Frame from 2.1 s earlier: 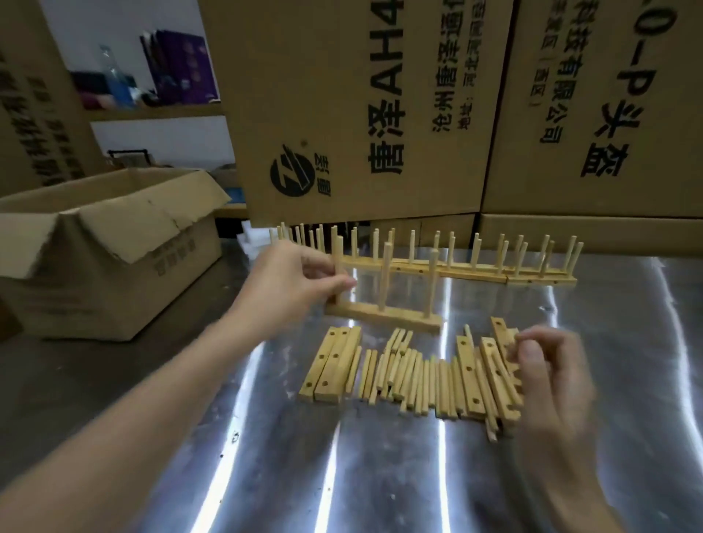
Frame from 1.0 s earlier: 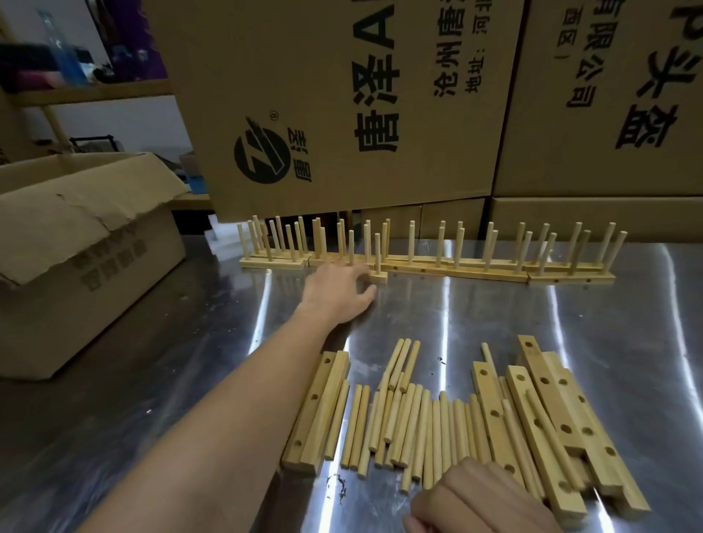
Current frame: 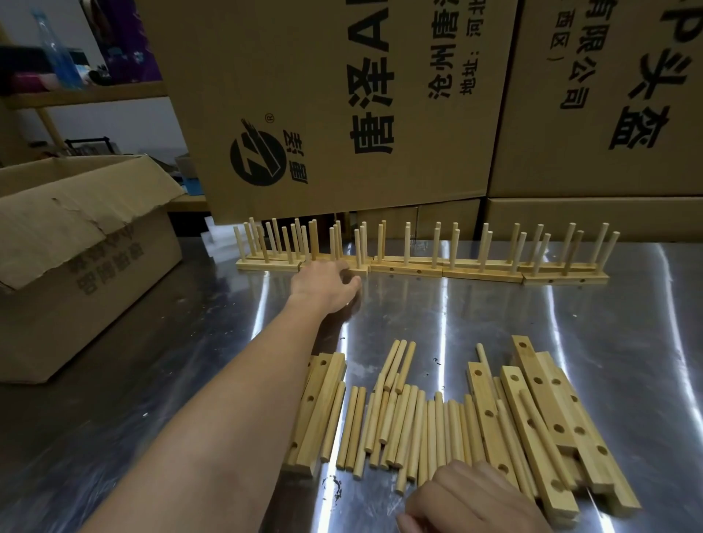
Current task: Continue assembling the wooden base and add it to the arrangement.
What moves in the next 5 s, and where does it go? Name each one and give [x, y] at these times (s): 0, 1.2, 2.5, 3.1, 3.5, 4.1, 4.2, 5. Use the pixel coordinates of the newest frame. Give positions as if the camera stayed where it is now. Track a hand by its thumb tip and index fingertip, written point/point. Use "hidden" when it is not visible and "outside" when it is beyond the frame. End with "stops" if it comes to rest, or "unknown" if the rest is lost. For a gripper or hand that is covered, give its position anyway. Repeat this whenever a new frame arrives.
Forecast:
wooden base block with three holes: [322, 412] [326, 404] [402, 509] outside stops

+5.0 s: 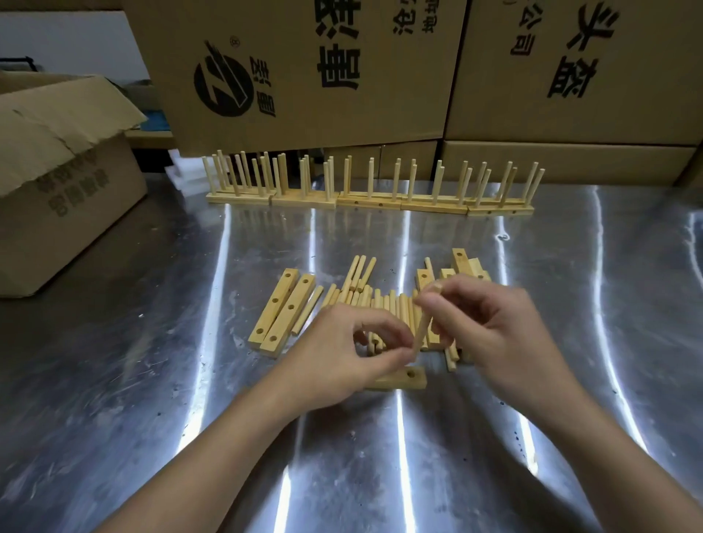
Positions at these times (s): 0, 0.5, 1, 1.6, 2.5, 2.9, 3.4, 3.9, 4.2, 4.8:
wooden base block with three holes: [387, 380] [383, 375] [385, 378] [394, 384] [400, 388] [382, 375] [377, 380] [386, 359] [392, 358] [392, 358]
wooden stick: [424, 323] [420, 339] [420, 339] [416, 351] hidden hidden hidden hidden [452, 339] [452, 339]
wooden stick: hidden hidden hidden hidden hidden hidden hidden [322, 307] [325, 302] [320, 284]
left hand: [405, 352]/[410, 349] [406, 377]/[410, 359] [433, 371]/[428, 345] [426, 363]/[417, 361] [422, 369]/[413, 367] [407, 384]/[391, 374] [397, 359]/[386, 357] [307, 297]/[318, 293] [314, 322]/[332, 289] [330, 299]/[325, 305]
right hand: [423, 300]/[422, 314] [415, 316]/[420, 336] [412, 328]/[422, 342] [399, 275]/[401, 304] [404, 303]/[403, 330] [393, 288]/[416, 339] [392, 295]/[413, 342] [420, 288]/[416, 308] [453, 272]/[436, 287] [464, 269]/[448, 283]

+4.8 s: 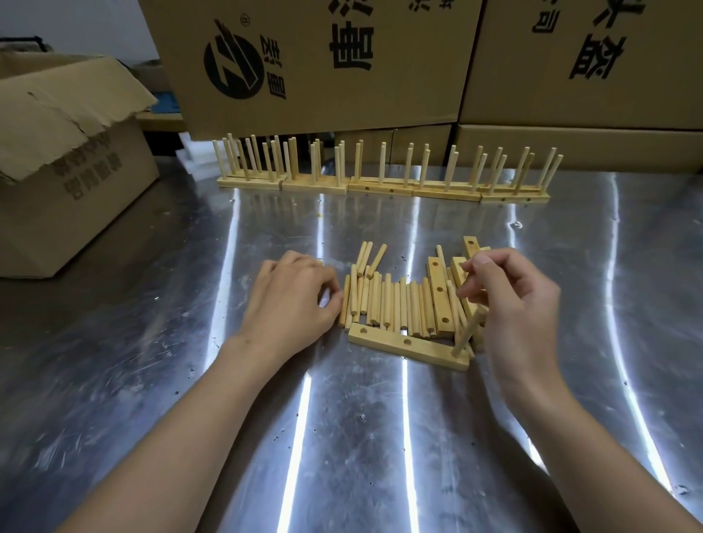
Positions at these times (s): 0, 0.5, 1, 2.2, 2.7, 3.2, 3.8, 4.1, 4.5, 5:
wooden base block with three holes: [408, 346] [418, 369] [422, 370] [413, 400] [413, 400] [413, 400] [415, 397] [416, 396] [422, 397] [422, 397]
wooden stick: [469, 330] [476, 347] hidden hidden hidden [490, 325] stops
wooden stick: [331, 271] [327, 255] [431, 303] hidden [446, 342] [447, 340] [439, 331] [438, 329] [431, 374] [433, 379]
wooden stick: [315, 298] [315, 298] [315, 298] [315, 298] [315, 298] [312, 297] [323, 303] [329, 310] [329, 320] [340, 237]
left hand: [341, 285]/[336, 291] [320, 253]/[320, 236] [428, 313]/[439, 309] [417, 406]/[389, 390] [417, 406]/[388, 390] [315, 330]/[331, 272] [325, 325]/[324, 268] [328, 320]/[328, 280] [322, 309]/[333, 304] [331, 256]/[344, 256]
right hand: [477, 259]/[461, 272] [473, 251]/[448, 286] [426, 281]/[423, 282] [412, 310]/[450, 370] [411, 319]/[449, 369] [407, 313]/[447, 365] [402, 309]/[437, 362] [401, 310]/[434, 362] [413, 312]/[407, 352] [431, 313]/[421, 283]

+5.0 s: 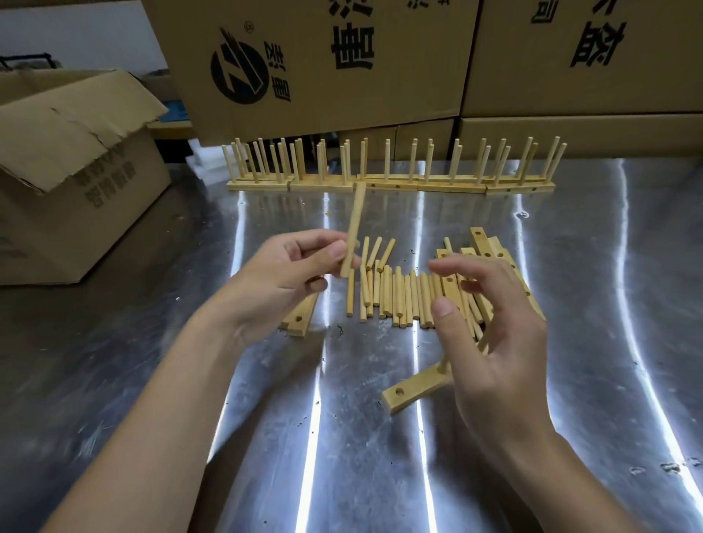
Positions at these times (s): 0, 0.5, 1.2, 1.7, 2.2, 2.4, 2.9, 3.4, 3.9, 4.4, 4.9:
wooden base block with three holes: [437, 378] [437, 378] [428, 373] [392, 341] [396, 353] [395, 357] [391, 360] [394, 352] stops
wooden stick: [484, 340] [446, 312] [403, 281] hidden hidden hidden [340, 327] [346, 313] stops
wooden stick: [445, 360] [445, 360] [422, 325] [389, 308] [393, 318] [395, 319] [392, 328] stops
wooden stick: [353, 231] [433, 301] [576, 278] [500, 310] [446, 348] [445, 356] [441, 359] [440, 357] [459, 319] [454, 309] [456, 312]
left hand: [344, 250]/[356, 249] [417, 315]/[427, 308] [431, 341]/[432, 330] [408, 314]/[385, 314] [411, 323]/[384, 332] [412, 326]/[384, 336] [375, 263]/[365, 262] [361, 350]/[365, 340] stops
right hand: [444, 298]/[433, 270] [438, 274]/[427, 278] [593, 238]/[564, 252] [498, 289]/[494, 299] [455, 292]/[469, 319] [445, 290]/[472, 326] [435, 304]/[461, 332] [443, 300]/[465, 329] [425, 308]/[457, 338] [415, 315]/[455, 329] [420, 316]/[457, 328]

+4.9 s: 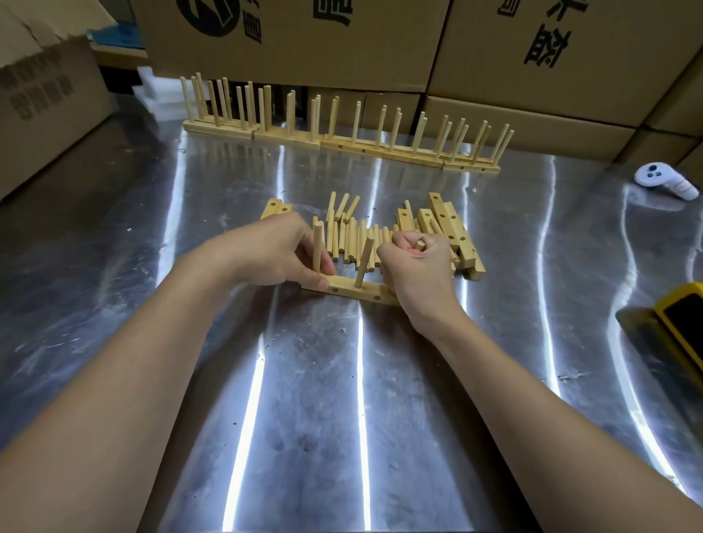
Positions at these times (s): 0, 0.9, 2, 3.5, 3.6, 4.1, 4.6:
wooden base block with three holes: [358, 289] [354, 288] [352, 288] [355, 287] [357, 284] [398, 217] hidden
wooden stick: [317, 248] [311, 251] [310, 253] [313, 260] [312, 259] [351, 174] hidden
wooden stick: [364, 263] [364, 263] [364, 263] [364, 263] [364, 263] [403, 181] hidden
wooden stick: [420, 246] [397, 273] [391, 276] hidden [399, 255] [456, 175] hidden
left hand: [329, 284]/[332, 277] [324, 291]/[322, 282] [326, 292]/[324, 282] [325, 300]/[320, 282] [324, 303]/[319, 283] [340, 224]/[324, 205] unknown
right hand: [385, 255]/[418, 263] [409, 224]/[405, 241] [399, 201]/[411, 244] [408, 229]/[406, 249] [402, 225]/[390, 260] [438, 202]/[440, 211] unknown

